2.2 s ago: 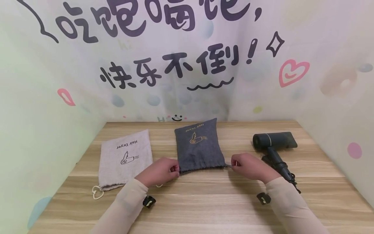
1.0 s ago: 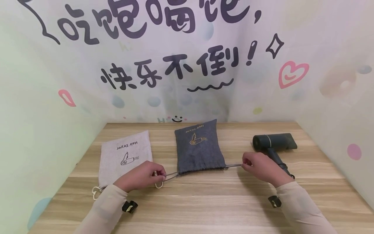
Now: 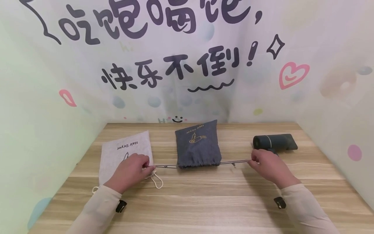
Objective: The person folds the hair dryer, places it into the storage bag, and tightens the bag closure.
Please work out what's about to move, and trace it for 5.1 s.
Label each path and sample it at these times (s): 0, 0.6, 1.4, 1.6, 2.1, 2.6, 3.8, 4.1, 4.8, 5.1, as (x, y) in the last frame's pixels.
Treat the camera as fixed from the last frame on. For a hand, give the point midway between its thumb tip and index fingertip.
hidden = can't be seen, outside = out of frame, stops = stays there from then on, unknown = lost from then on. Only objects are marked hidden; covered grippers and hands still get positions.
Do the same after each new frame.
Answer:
left hand: (149, 169) (141, 166) (134, 164) (133, 163) (139, 162) (133, 167) (133, 172) stops
right hand: (249, 163) (255, 161) (266, 162) (267, 163) (263, 162) (267, 158) (272, 165) stops

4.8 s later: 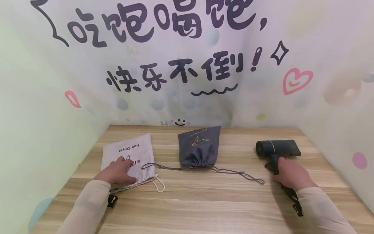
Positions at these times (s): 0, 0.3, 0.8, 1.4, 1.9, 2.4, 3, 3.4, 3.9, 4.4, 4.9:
dark teal folding hair dryer: (276, 155) (276, 154) (273, 151) (260, 146) (246, 140) (236, 145) (227, 147) (224, 146) (221, 147) (215, 149) (209, 150)
left hand: (135, 172) (135, 172) (135, 172) (135, 172) (136, 172) (136, 172) (136, 172) (136, 172) (135, 172) (137, 170) (171, 159)
right hand: (276, 171) (277, 170) (276, 165) (266, 165) (258, 158) (250, 161) (244, 161) (241, 160) (237, 160) (233, 162) (227, 163)

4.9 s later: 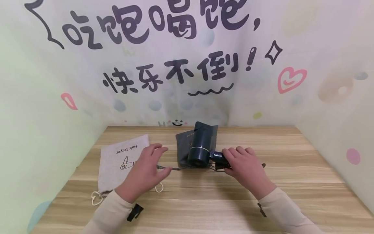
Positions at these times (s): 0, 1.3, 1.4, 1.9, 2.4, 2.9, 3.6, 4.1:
dark teal folding hair dryer: (206, 149) (198, 150) (198, 150) (197, 150) (197, 152) (197, 153) (198, 156) (198, 157)
left hand: (168, 159) (202, 160) (201, 159) (200, 158) (198, 160) (198, 161) (197, 165) (195, 166)
right hand: (224, 162) (213, 163) (213, 162) (214, 163) (214, 164) (213, 165) (213, 168) (211, 170)

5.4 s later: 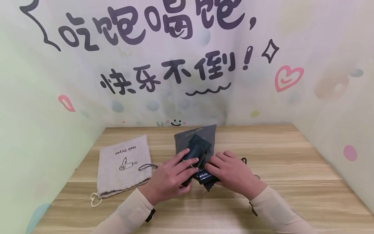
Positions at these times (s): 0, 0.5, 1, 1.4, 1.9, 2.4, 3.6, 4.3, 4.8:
dark teal folding hair dryer: (198, 162) (199, 166) (198, 167) (199, 167) (199, 168) (200, 168) (201, 171) stops
left hand: (193, 173) (194, 176) (193, 176) (193, 176) (193, 178) (193, 179) (194, 182) (195, 184) (196, 185)

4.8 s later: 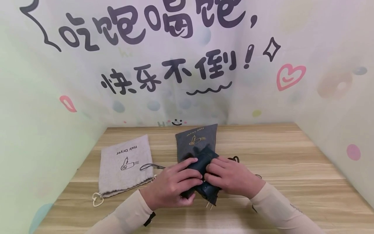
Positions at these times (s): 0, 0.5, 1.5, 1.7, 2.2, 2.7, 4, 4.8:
dark teal folding hair dryer: (203, 172) (203, 168) (198, 168) (196, 168) (197, 166) (195, 166) (196, 159) (198, 158)
left hand: (197, 185) (197, 181) (190, 180) (189, 180) (188, 178) (184, 175) (131, 183) (133, 166)
right hand: (206, 177) (205, 174) (208, 172) (207, 173) (208, 177) (206, 177) (208, 170) (209, 168)

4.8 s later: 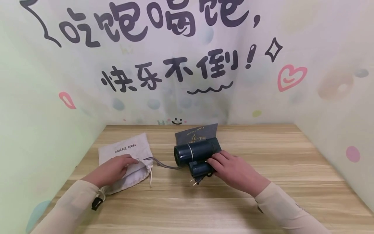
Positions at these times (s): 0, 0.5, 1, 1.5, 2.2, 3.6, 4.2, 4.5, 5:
dark teal folding hair dryer: (198, 157) (197, 157) (193, 158) (188, 161) (178, 167) (174, 167) (172, 167) (171, 166) (168, 166)
off-white drawstring bag: (125, 162) (126, 161) (129, 164) (133, 166) (137, 166) stops
left hand: (132, 165) (138, 160) (147, 159) (156, 161) (159, 161) (160, 161) stops
right hand: (210, 168) (209, 168) (205, 169) (199, 172) (189, 177) (176, 178) (174, 177) (171, 176) (168, 176)

